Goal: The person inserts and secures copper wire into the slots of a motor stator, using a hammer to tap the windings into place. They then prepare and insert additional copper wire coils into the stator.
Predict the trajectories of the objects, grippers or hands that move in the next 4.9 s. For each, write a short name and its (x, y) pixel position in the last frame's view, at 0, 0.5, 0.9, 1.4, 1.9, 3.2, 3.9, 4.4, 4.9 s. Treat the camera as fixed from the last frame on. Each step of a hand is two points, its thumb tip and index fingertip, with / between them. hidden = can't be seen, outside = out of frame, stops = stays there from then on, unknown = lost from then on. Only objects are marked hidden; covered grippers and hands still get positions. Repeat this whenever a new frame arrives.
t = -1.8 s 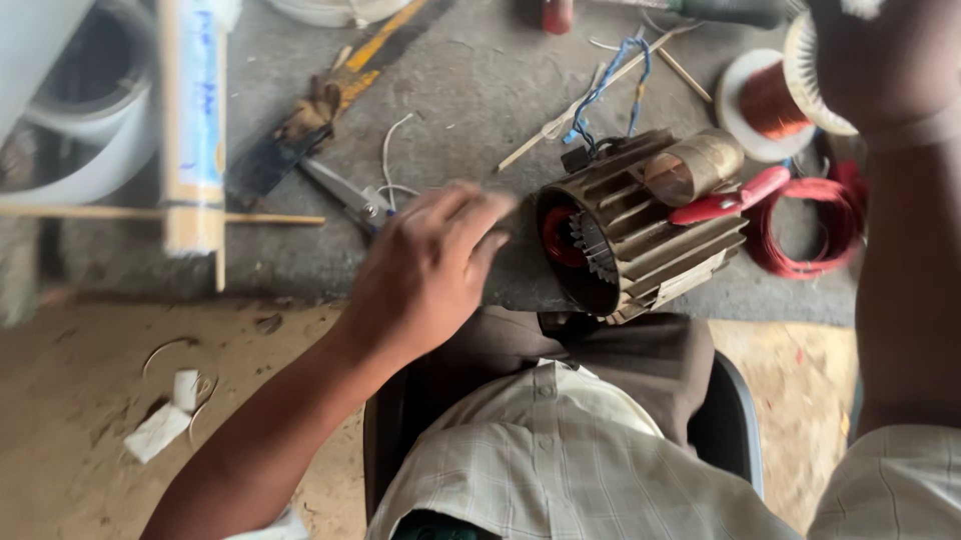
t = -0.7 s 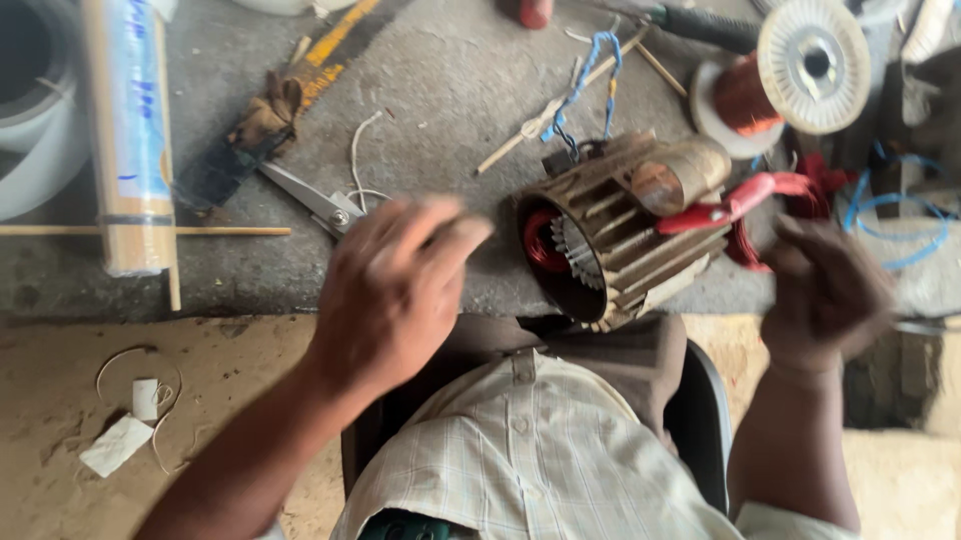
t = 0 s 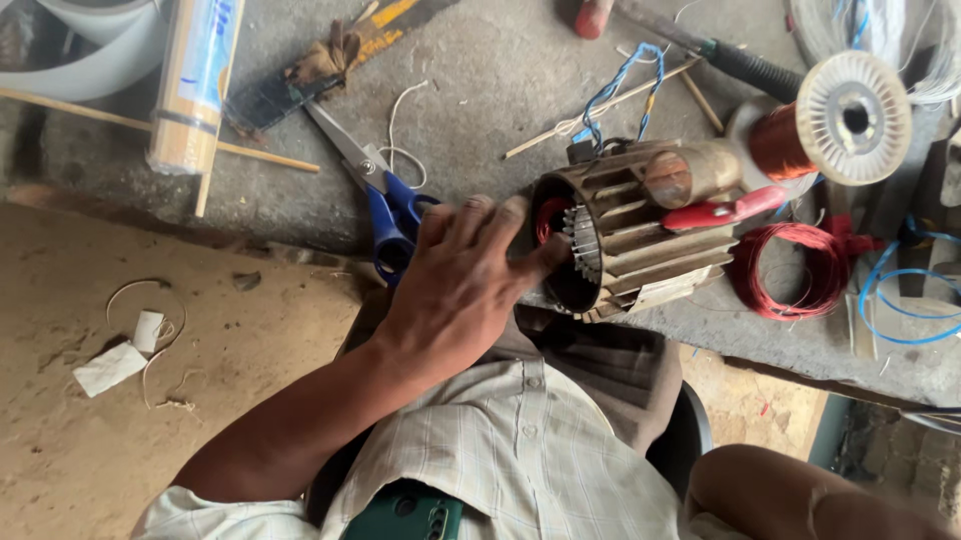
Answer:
finned motor stator with pink handle: (631, 233) (646, 235) (649, 223) stops
red copper wire coil: (788, 273) (788, 273) (788, 273) (788, 273) (795, 269) (847, 348) (825, 342) (774, 342) (803, 384)
left hand: (519, 263)/(562, 236) (679, 284)/(694, 218) (658, 375)/(674, 328) (775, 436)/(806, 365) (784, 326)/(795, 298) (917, 378)/(894, 401) (914, 387)/(876, 428) (852, 342)/(828, 399) (806, 369)/(797, 411)
right hand: outside (721, 257)/(727, 206) (725, 400)/(796, 373) (764, 428)/(800, 410) (760, 395)/(784, 376) (759, 382)/(821, 350) (717, 382)/(751, 381) (685, 386)/(715, 384) (839, 388)/(857, 364)

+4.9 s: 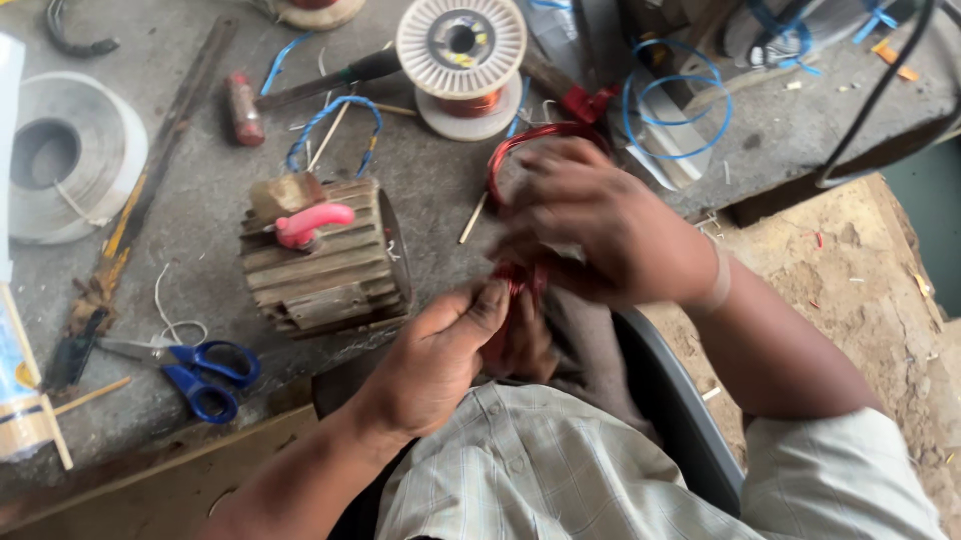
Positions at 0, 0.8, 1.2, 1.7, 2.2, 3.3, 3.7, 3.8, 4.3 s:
red copper wire coil: (521, 288) (564, 311) (528, 313) (531, 313) (490, 322) (473, 283) (446, 287) (454, 279) (465, 267)
left hand: (493, 281)/(534, 313) (571, 406)/(586, 374) (604, 382)/(588, 314) (608, 406)/(595, 325) (577, 366)/(543, 320) (439, 287)/(476, 170) (380, 279)/(428, 191) (385, 279)/(435, 183) (493, 320)/(528, 217)
right hand: (534, 274)/(501, 256) (539, 345)/(547, 194) (520, 319)/(541, 230) (509, 328)/(536, 230) (506, 334)/(515, 257) (533, 394)/(535, 334) (511, 385)/(510, 330) (517, 377)/(515, 323) (521, 302)/(526, 282)

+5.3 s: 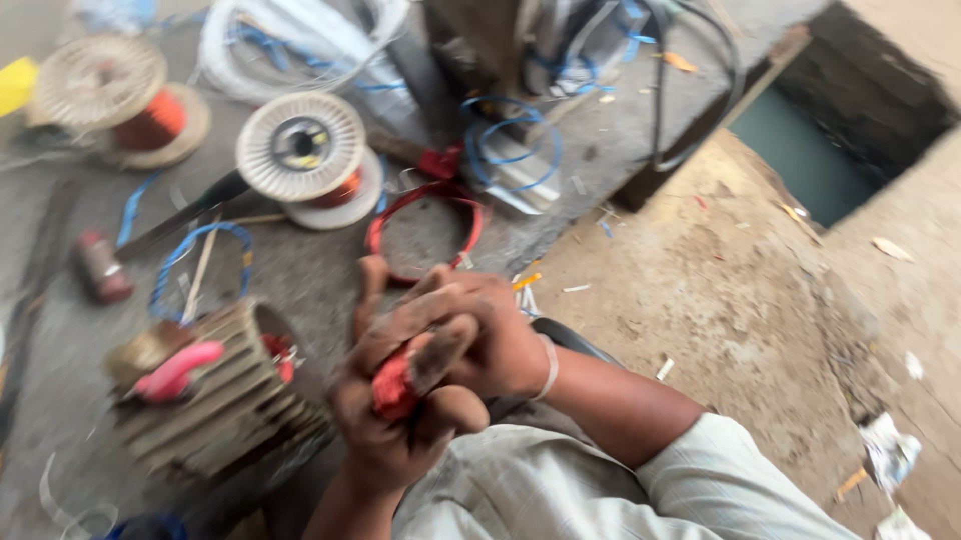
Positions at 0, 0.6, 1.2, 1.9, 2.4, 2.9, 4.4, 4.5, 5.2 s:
red copper wire coil: (413, 375) (384, 396) (365, 418) (405, 300) (415, 294) (419, 299) (386, 320) (391, 318) (441, 295)
left hand: (478, 406)/(462, 322) (339, 342)/(340, 279) (444, 458)/(394, 340) (413, 327)/(398, 314) (412, 344)/(388, 302) (425, 337)/(392, 331) (396, 341)/(414, 324) (414, 340)/(429, 329) (451, 333)/(421, 319)
right hand: (410, 351)/(409, 329) (390, 381)/(389, 361) (427, 433)/(415, 402) (442, 330)/(431, 311) (456, 321)/(454, 314) (456, 331)/(473, 327) (440, 360)/(432, 342) (445, 360)/(443, 341) (466, 339)/(463, 320)

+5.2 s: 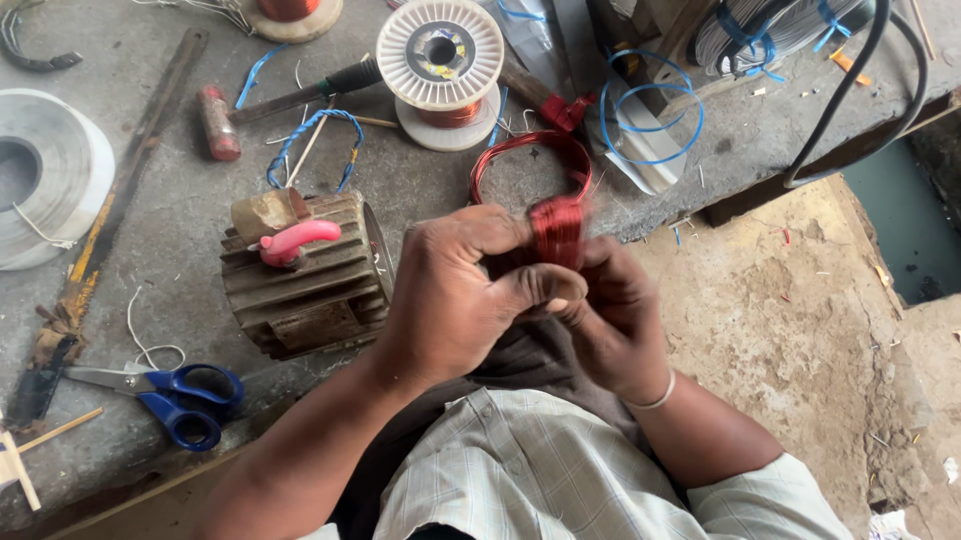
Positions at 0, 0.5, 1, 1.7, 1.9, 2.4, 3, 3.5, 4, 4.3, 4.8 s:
finned motor stator with pink handle: (306, 276) (306, 276) (306, 276) (301, 260) (299, 266) (297, 267) (289, 270) (295, 245) (312, 297) (311, 298) (309, 268)
red copper wire coil: (559, 243) (522, 244) (539, 209) (608, 195) (587, 214) (530, 270) (495, 280) (471, 256) (422, 263) (418, 279) (414, 272)
left hand: (573, 282)/(535, 260) (551, 263)/(570, 264) (544, 250)/(510, 231) (416, 303)/(409, 304) (410, 312)/(405, 309) (378, 299)/(387, 280) (387, 301)/(388, 282) (388, 293)/(398, 258) (147, 143)/(102, 106) (228, 357)/(236, 341) (254, 335)/(265, 318)
right hand: (564, 295)/(563, 275) (529, 307)/(527, 300) (545, 249)/(536, 247) (587, 241)/(560, 240) (568, 254)/(553, 259) (538, 282)/(542, 278) (527, 304)/(489, 288) (493, 306)/(451, 283) (434, 311)/(387, 284) (405, 322)/(374, 287) (387, 318)/(374, 291)

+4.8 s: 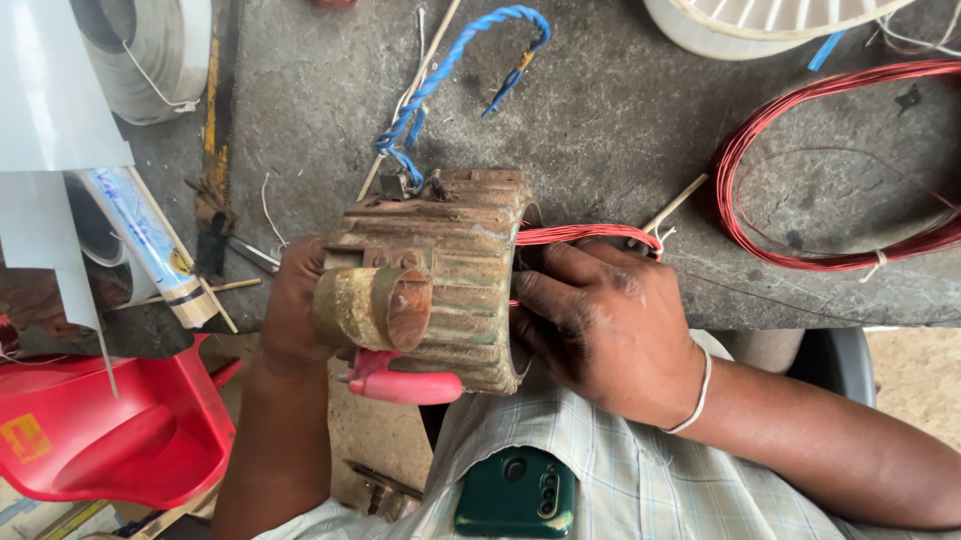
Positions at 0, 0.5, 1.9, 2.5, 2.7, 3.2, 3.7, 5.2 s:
red copper wire coil: (574, 247) (573, 249) (577, 234) (562, 248) (558, 250) (549, 276) (557, 293) (551, 291)
left hand: (376, 285)/(389, 258) (390, 325)/(387, 276) (333, 248)/(379, 235) (329, 263)/(367, 238) (331, 262)/(369, 237) (364, 296)/(369, 257) (364, 284)/(386, 252) (413, 341)/(371, 250)
right hand: (521, 324)/(512, 283) (522, 325)/(506, 281) (529, 342)/(503, 277) (566, 333)/(552, 276) (569, 330)/(553, 279) (576, 349)/(528, 303) (561, 354)/(527, 313) (543, 356)/(522, 301)

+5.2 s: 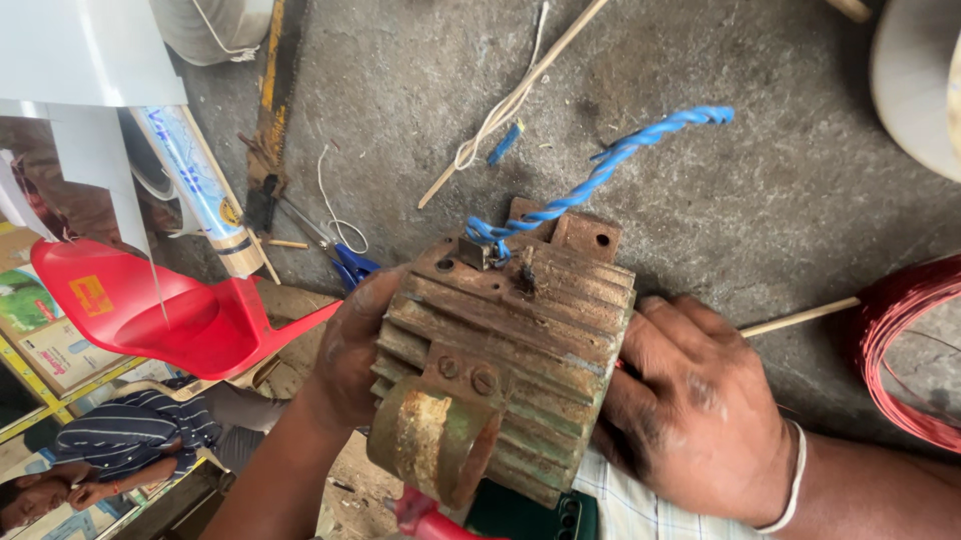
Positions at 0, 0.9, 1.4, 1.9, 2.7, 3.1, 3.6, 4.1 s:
finned motor stator with pink handle: (503, 360) (493, 344) (490, 341) (494, 348) (501, 359) stops
red copper wire coil: (619, 363) (599, 336) (603, 350) (610, 358) (612, 365) (613, 366) (618, 356) hidden
left hand: (457, 372)/(429, 273) (458, 364)/(412, 264) (454, 351)/(460, 309) (454, 370)/(452, 306) (447, 362)/(424, 276) (447, 372)/(455, 315) (450, 368)/(447, 289) (441, 363)/(437, 281)
right hand: (592, 426)/(583, 367) (571, 401)/(575, 353) (588, 422)/(572, 375) (588, 421)/(573, 365) (588, 426)/(577, 366) (595, 422)/(579, 373) (604, 427)/(573, 384) (607, 424)/(571, 368)

